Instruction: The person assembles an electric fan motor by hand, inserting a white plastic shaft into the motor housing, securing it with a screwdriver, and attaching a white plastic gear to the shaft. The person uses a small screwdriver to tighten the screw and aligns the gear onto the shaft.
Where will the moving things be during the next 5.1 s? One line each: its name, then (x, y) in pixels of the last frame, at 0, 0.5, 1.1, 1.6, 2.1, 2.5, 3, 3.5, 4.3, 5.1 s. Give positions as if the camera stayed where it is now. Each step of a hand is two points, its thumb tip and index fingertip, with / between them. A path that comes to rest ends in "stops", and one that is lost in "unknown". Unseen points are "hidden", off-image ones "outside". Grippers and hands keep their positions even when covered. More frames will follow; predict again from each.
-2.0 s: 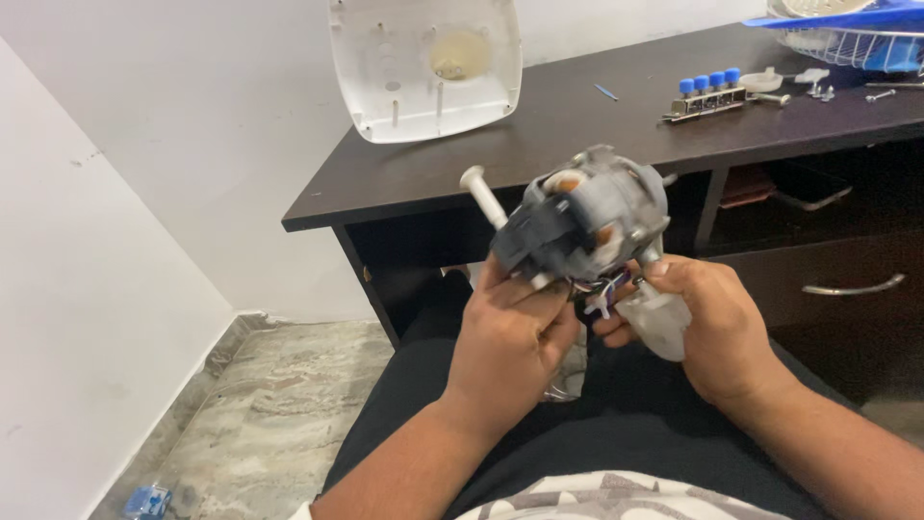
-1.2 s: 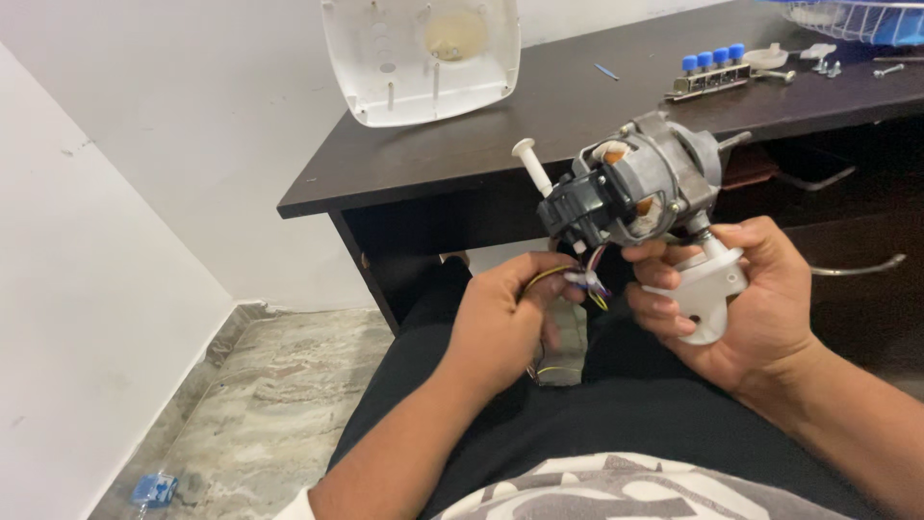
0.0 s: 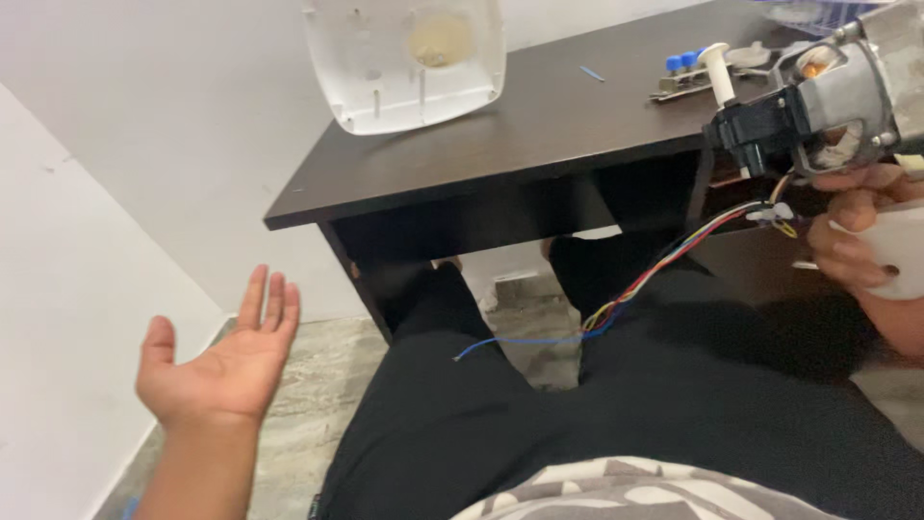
electric fan motor assembly: (816, 108) (906, 51) (610, 256) (479, 255) (441, 262) (430, 192) (456, 179) (487, 276) (481, 277) (502, 269)
small blue screwdriver: hidden hidden (715, 217) (596, 171) (603, 52) (691, 198) (697, 203) (704, 208) hidden hidden
left hand: (160, 318)/(252, 308) (260, 269)/(355, 232) (544, 252)/(593, 260) (401, 251)/(519, 247) (372, 260)/(478, 251) (347, 198)/(470, 170) (378, 182)/(485, 170) (420, 257)/(518, 268) (418, 263)/(509, 266) (445, 264)/(518, 275)
right hand: (870, 192)/(831, 214) outside/(882, 225) (714, 287)/(698, 300) (554, 231)/(565, 248) (608, 87)/(589, 66) (675, 236)/(642, 239) (658, 255)/(614, 275) (639, 248)/(626, 227) (615, 256)/(573, 288) (580, 302)/(571, 314)

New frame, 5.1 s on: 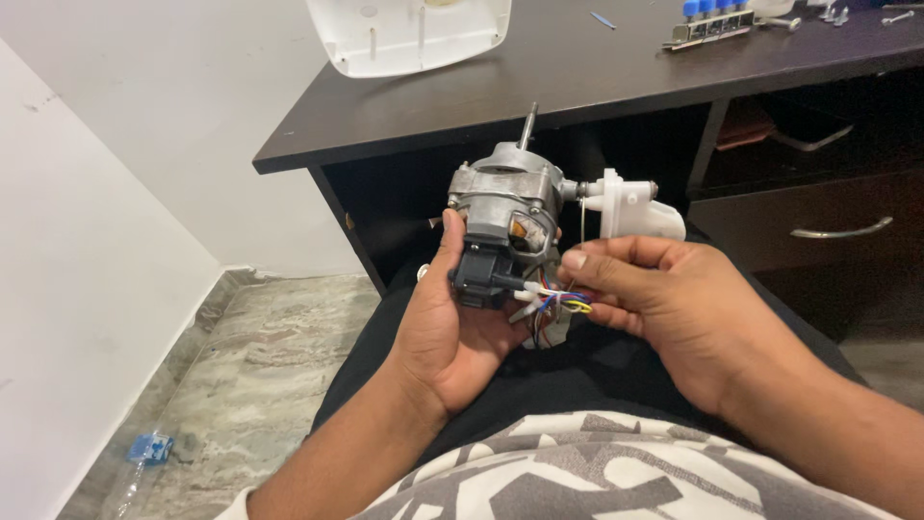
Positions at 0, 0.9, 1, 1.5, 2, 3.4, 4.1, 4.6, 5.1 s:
electric fan motor assembly: (502, 220) (516, 218) (514, 222) (701, 216) (729, 203) (610, 252) (603, 265) (603, 263) (603, 255)
round white plastic gear: (774, 6) (774, 6) (774, 6) (774, 6) (774, 6) (774, 6) (774, 6) (774, 6) outside
small blue screwdriver: hidden (742, 221) (752, 210) (822, 127) (823, 167) hidden hidden (609, 20) (609, 20)
left hand: (443, 212)/(518, 226) (443, 196)/(517, 238) (448, 204)/(522, 244) (628, 124)/(605, 268) (753, 265)/(654, 270) (596, 179)/(637, 217) (562, 196)/(602, 220) (562, 191)/(607, 218) (561, 189)/(606, 209)
right hand: (583, 254)/(573, 267) (643, 273)/(648, 276) (695, 264)/(690, 255) (673, 281)/(702, 175) (748, 208)/(732, 233) (630, 220)/(637, 286) (618, 39)/(588, 24) outside outside

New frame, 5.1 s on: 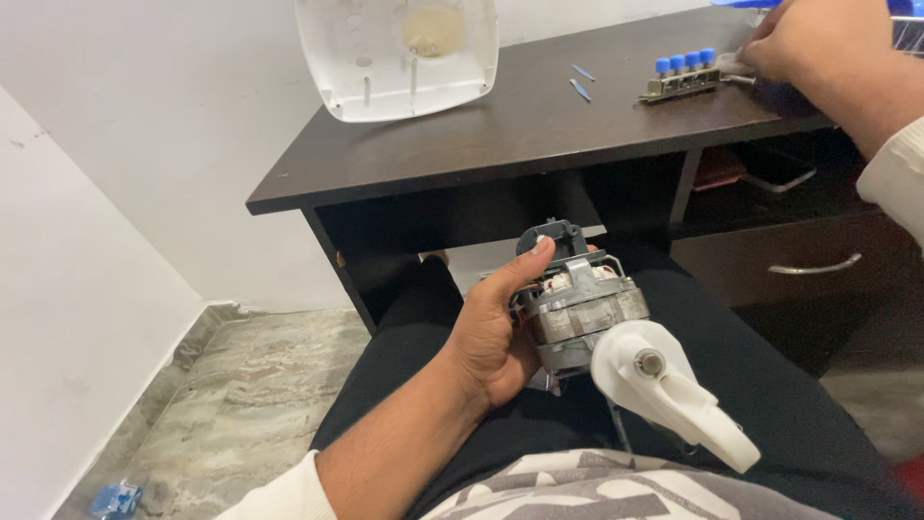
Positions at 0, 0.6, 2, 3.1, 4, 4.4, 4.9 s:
electric fan motor assembly: (582, 303) (574, 308) (560, 318) (560, 320) (568, 326) stops
round white plastic gear: (735, 64) hidden (547, 242) (556, 248) (557, 268) (552, 262) (559, 252)
left hand: (541, 243)/(583, 259) (529, 240)/(583, 255) (533, 255)/(569, 273) (504, 236)/(564, 260) (557, 274)/(561, 293) (552, 277)/(561, 292) (553, 273)/(567, 287)
right hand: (745, 58)/(765, 44) (710, 30)/(701, 39) (557, 251)/(542, 223) (566, 257)/(553, 225) (588, 271)/(561, 247) (587, 264)/(563, 241) (591, 257)/(561, 232)

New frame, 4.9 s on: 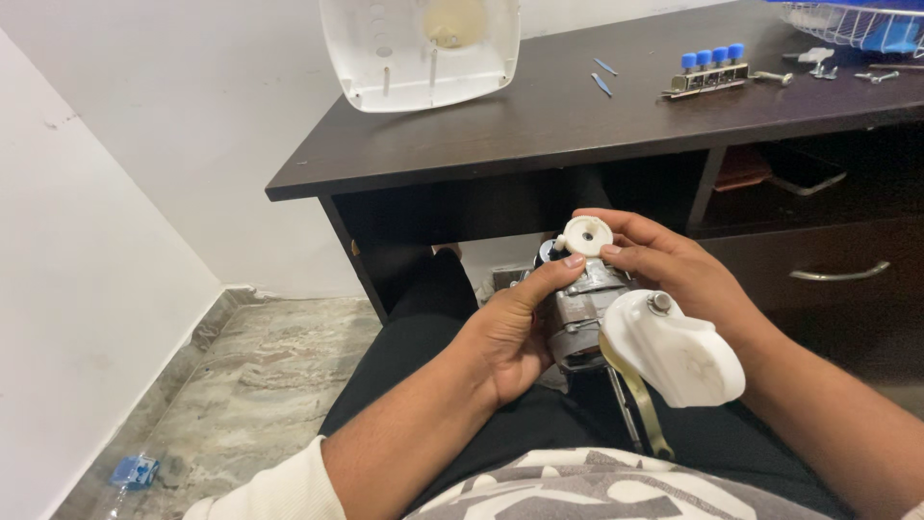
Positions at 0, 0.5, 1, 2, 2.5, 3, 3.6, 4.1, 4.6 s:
electric fan motor assembly: (585, 311) (583, 311) (587, 312) (575, 311) (567, 301) (535, 287) (503, 285) (536, 304) (542, 307)
round white plastic gear: (586, 237) (585, 237) (590, 239) (572, 242) (550, 230) (514, 216) (484, 215) (527, 237) (538, 242)
left hand: (573, 262)/(584, 278) (572, 262)/(587, 272) (577, 263)/(588, 280) (555, 240)/(577, 270) (541, 235)/(564, 255) (502, 220)/(528, 233) (474, 217)/(495, 222) (513, 237)/(533, 246) (527, 242)/(546, 249)
right hand: (612, 248)/(582, 222) (608, 258)/(585, 212) (603, 248)/(594, 230) (594, 252)/(584, 241) (741, 156)/(715, 144) outside (875, 113)/(871, 108) (908, 88)/(910, 80) (853, 63)/(866, 58)

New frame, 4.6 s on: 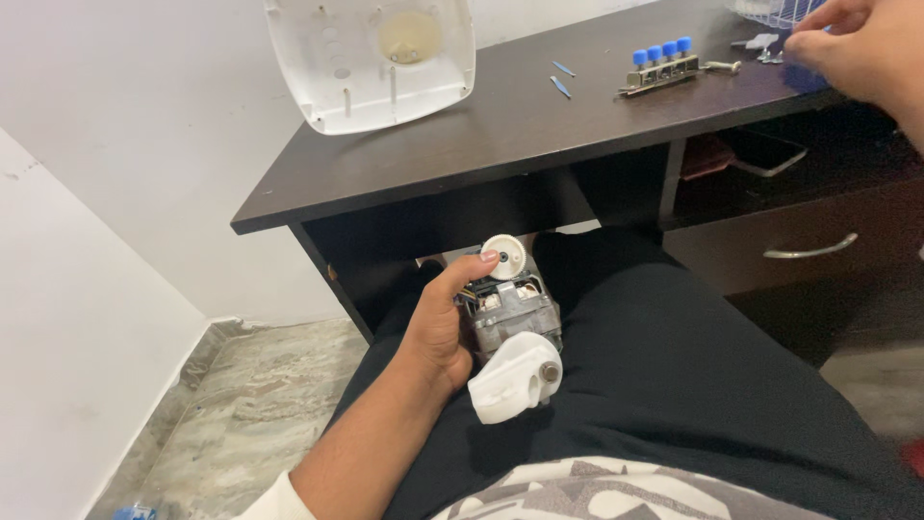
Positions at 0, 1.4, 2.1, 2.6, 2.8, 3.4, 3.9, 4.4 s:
electric fan motor assembly: (513, 322) (521, 338) (524, 340) stops
round white plastic gear: (502, 257) (521, 275) (533, 281) (535, 282) stops
small metal screw: hidden (533, 262) (536, 279) (537, 281) (536, 281) hidden hidden hidden
left hand: (489, 259)/(512, 263) (509, 272)/(533, 284) (519, 270)/(537, 291) (522, 270)/(539, 291) (522, 271)/(539, 294) (519, 276)/(536, 297) (519, 278)/(538, 294) (519, 284)/(534, 302)
right hand: (795, 49)/(807, 42) (545, 267)/(538, 263) (541, 280)/(540, 282) (544, 286)/(550, 277) (546, 287)/(548, 281) (539, 291)/(560, 284) (540, 294)/(562, 290) (541, 299)/(559, 293)

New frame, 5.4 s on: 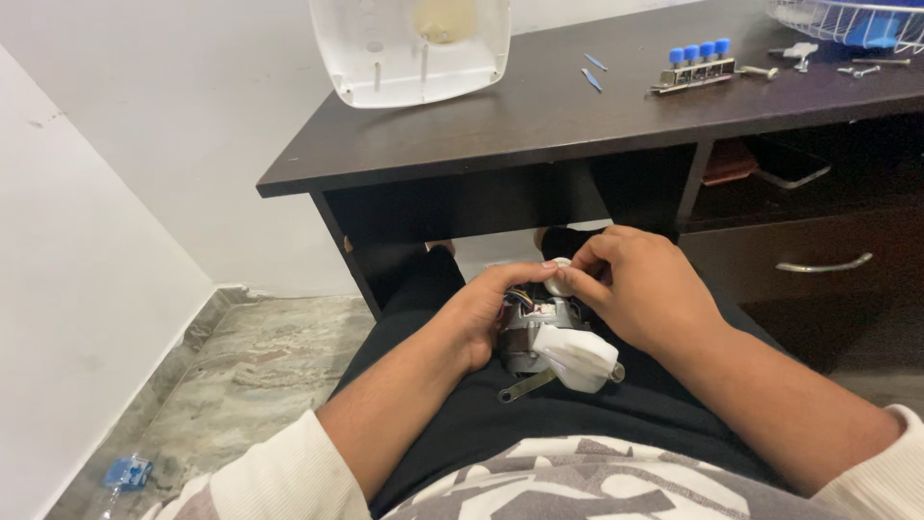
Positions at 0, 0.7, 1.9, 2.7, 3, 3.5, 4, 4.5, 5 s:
small blue screwdriver: (592, 79) (592, 79) hidden (591, 118) (579, 133) (599, 265) (596, 274) (596, 278) (609, 287)
left hand: (546, 265)/(552, 287) (538, 250)/(552, 275) (534, 250)/(549, 276) (535, 251)/(551, 279) (534, 256)/(551, 279) (545, 264)/(554, 286) (547, 265)/(556, 288) (548, 269)/(558, 290) (560, 276)/(542, 280)
right hand: (564, 278)/(581, 277) (572, 279)/(574, 270) (567, 48)/(605, 19) (635, 147)/(628, 125) (628, 137)/(633, 134) (632, 264)/(645, 264) (625, 272)/(639, 277) (620, 276)/(634, 278) (642, 290)/(643, 314)

